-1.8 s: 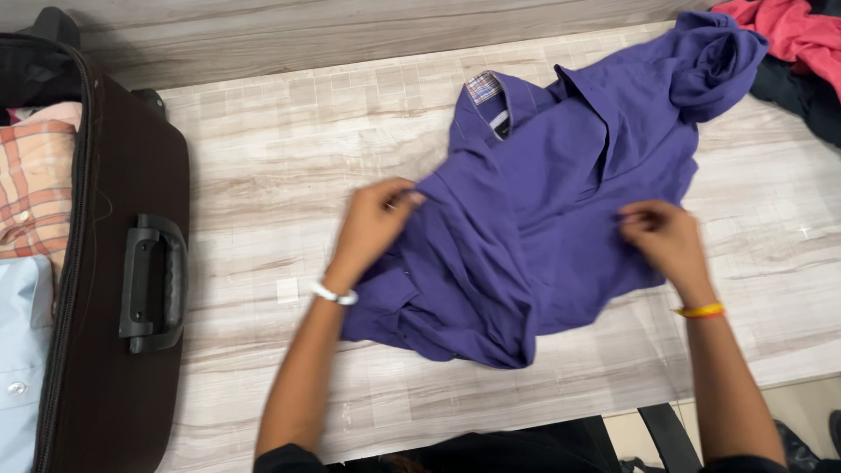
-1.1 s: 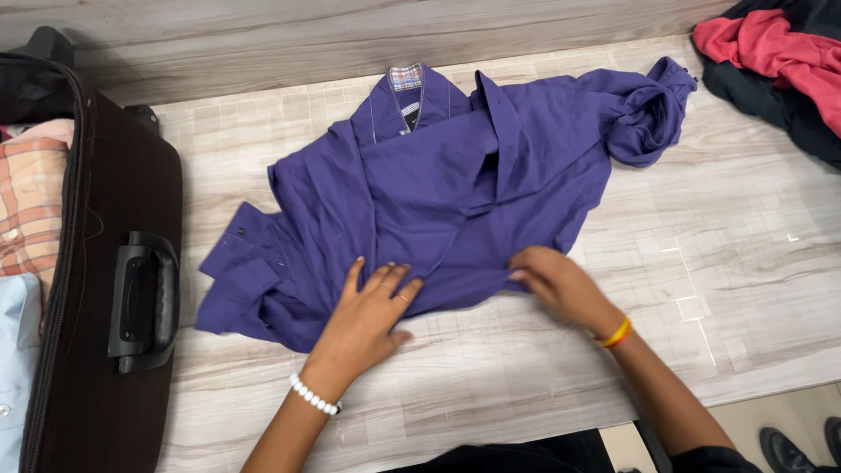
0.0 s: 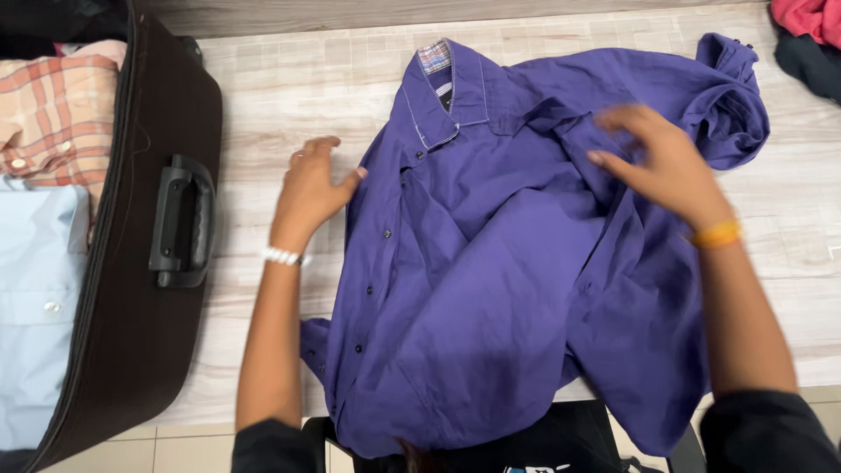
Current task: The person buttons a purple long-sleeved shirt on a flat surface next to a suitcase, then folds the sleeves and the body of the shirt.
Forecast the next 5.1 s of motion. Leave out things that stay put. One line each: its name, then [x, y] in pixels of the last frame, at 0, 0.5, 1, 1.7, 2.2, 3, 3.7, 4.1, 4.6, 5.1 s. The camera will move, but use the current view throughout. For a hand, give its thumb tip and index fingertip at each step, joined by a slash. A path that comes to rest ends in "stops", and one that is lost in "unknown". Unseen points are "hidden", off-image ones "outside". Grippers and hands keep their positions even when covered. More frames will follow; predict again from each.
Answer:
purple long-sleeved shirt: [506, 250] [472, 255] [458, 134] [476, 168] [490, 184] [467, 233] [527, 231] [510, 233] [515, 226] [503, 216]
left hand: [366, 174]/[342, 150] [255, 115]/[254, 109] outside [386, 305]/[400, 257] [312, 315]/[335, 258] [297, 280]/[282, 282] [400, 242]/[374, 213] [215, 168]/[170, 134] [463, 110]/[437, 84] [391, 85]/[392, 84]
right hand: [597, 164]/[602, 125] [646, 23]/[648, 32] outside [531, 301]/[541, 235] [677, 248]/[669, 241] [694, 139]/[732, 114] [737, 161]/[748, 141] [628, 133]/[630, 138] [548, 89]/[563, 91] [545, 76]/[554, 70]

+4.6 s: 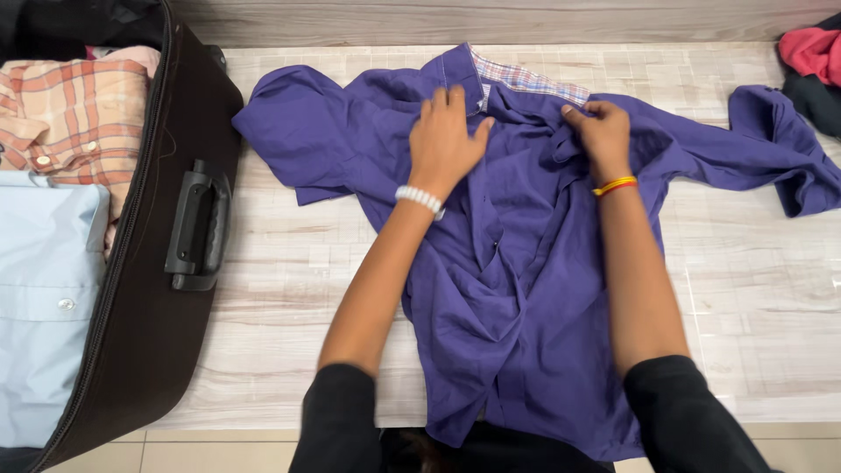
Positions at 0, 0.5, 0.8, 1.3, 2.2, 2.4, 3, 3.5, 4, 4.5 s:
purple long-sleeved shirt: [526, 243] [516, 232] [513, 226] [513, 225] [512, 237] [510, 236] [510, 234] stops
left hand: [484, 127]/[460, 100] [413, 97]/[413, 96] [439, 72]/[428, 68] [482, 87]/[493, 58] [443, 99]/[441, 94] [446, 103]/[445, 98] [482, 117]/[481, 112] [485, 113]/[483, 109] [489, 112]/[488, 107] [490, 115]/[490, 107]
right hand: [566, 111]/[579, 114] [567, 100]/[576, 94] [550, 87]/[557, 83] [527, 95]/[528, 79] [564, 109]/[570, 104] [538, 109]/[545, 105] [493, 120]/[496, 116] [500, 116]/[499, 108] stops

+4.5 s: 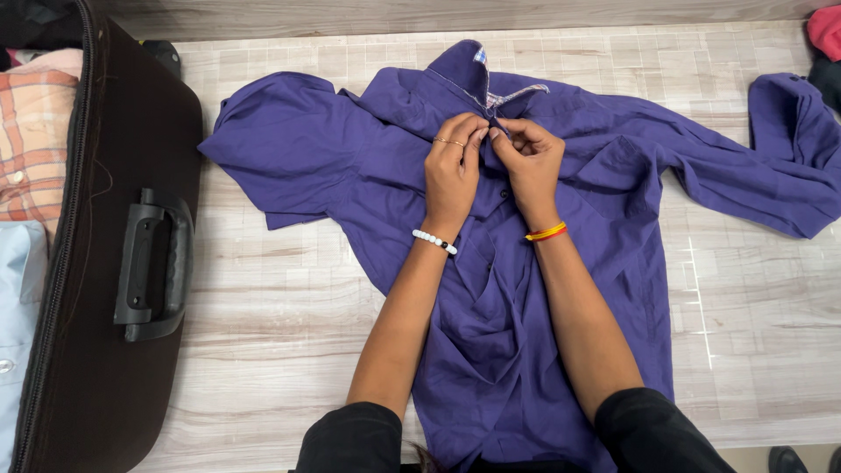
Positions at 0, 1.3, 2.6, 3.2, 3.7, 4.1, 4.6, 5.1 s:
left hand: [481, 129]/[481, 120] [479, 127]/[471, 115] [473, 124]/[462, 115] [478, 127]/[483, 112] [470, 140]/[451, 100] [462, 129]/[457, 113] [468, 134]/[465, 127] [483, 128]/[478, 124]
right hand: [495, 131]/[494, 121] [492, 143]/[485, 127] [484, 131]/[489, 115] [517, 114]/[516, 117] [484, 143]/[499, 118] [485, 140]/[497, 136] [483, 143]/[490, 140] [499, 129]/[498, 124]

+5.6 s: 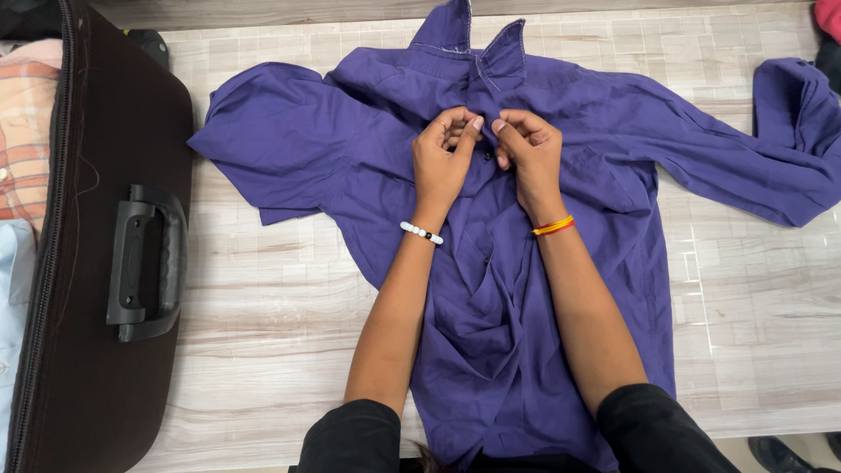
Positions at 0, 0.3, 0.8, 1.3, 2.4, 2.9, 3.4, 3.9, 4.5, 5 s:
purple long-sleeved shirt: [503, 243] [503, 244] [501, 244] [501, 245] [502, 243] [502, 248] [492, 254] [487, 245] [494, 257] [495, 254]
left hand: [478, 119]/[475, 116] [476, 119]/[474, 115] [481, 124]/[483, 119] [478, 123]/[483, 115] [482, 127]/[482, 115] [461, 127]/[462, 116] [461, 133]/[469, 129] [463, 134]/[463, 132] [433, 123]/[439, 113] [442, 157]/[439, 136]
right hand: [498, 123]/[496, 118] [502, 119]/[499, 114] [496, 126]/[502, 120] [496, 125]/[497, 118] [495, 128]/[494, 117] [479, 132]/[482, 122] [476, 136]/[480, 126] [475, 126]/[483, 122] [412, 209]/[423, 203] [525, 151]/[534, 135]

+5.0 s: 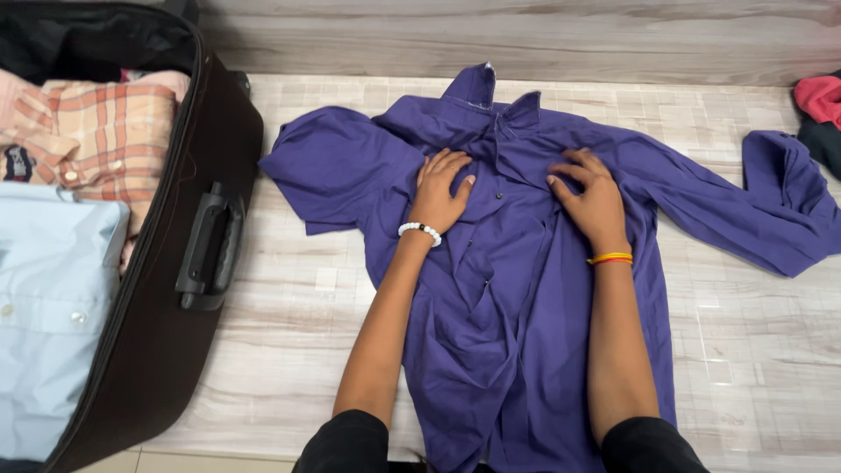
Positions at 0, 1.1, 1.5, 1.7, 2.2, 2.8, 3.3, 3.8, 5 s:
left hand: [473, 179]/[471, 161] [503, 186]/[498, 183] [500, 180]/[493, 178] [505, 184]/[498, 183] [508, 185]/[502, 184] [509, 181]/[504, 179] [512, 180]/[507, 178] [512, 176]/[509, 172] [512, 176]/[514, 173]
right hand: [548, 177]/[557, 163] [552, 160]/[558, 155] [553, 157]/[556, 146] [557, 153]/[562, 142] [551, 166]/[569, 151] [564, 199]/[572, 182] [542, 174]/[547, 176] [527, 178]/[532, 171] [528, 184]/[531, 177]

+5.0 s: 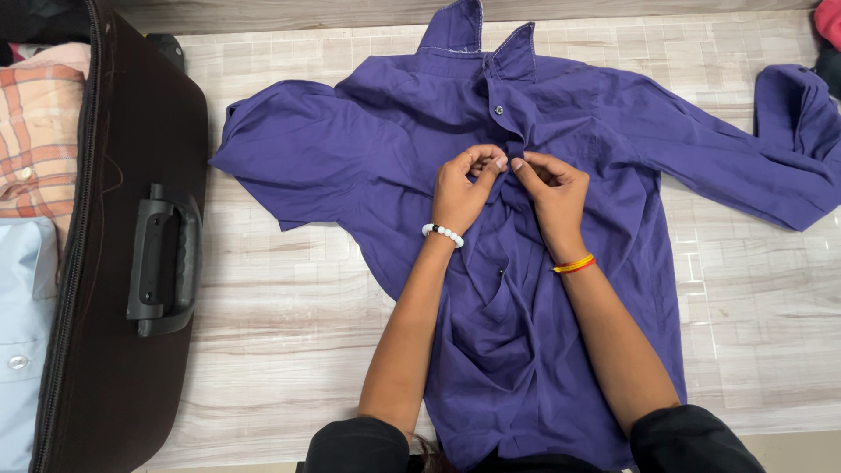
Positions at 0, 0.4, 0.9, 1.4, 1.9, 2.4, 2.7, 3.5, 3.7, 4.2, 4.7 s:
left hand: [501, 158]/[502, 154] [504, 159]/[501, 156] [499, 160]/[499, 154] [497, 161]/[498, 154] [500, 163]/[498, 155] [496, 158]/[495, 154] [496, 158]/[495, 156] [493, 158]/[491, 159] [493, 157]/[490, 159] [483, 158]/[483, 152] [430, 141]/[419, 109]
right hand: [518, 164]/[521, 156] [517, 165]/[520, 158] [514, 165]/[514, 157] [517, 168]/[514, 159] [504, 171]/[508, 159] [502, 172]/[508, 159] [501, 172]/[508, 159] [502, 169]/[506, 161] [505, 167]/[508, 155] [528, 154]/[528, 148] [557, 157]/[575, 114]

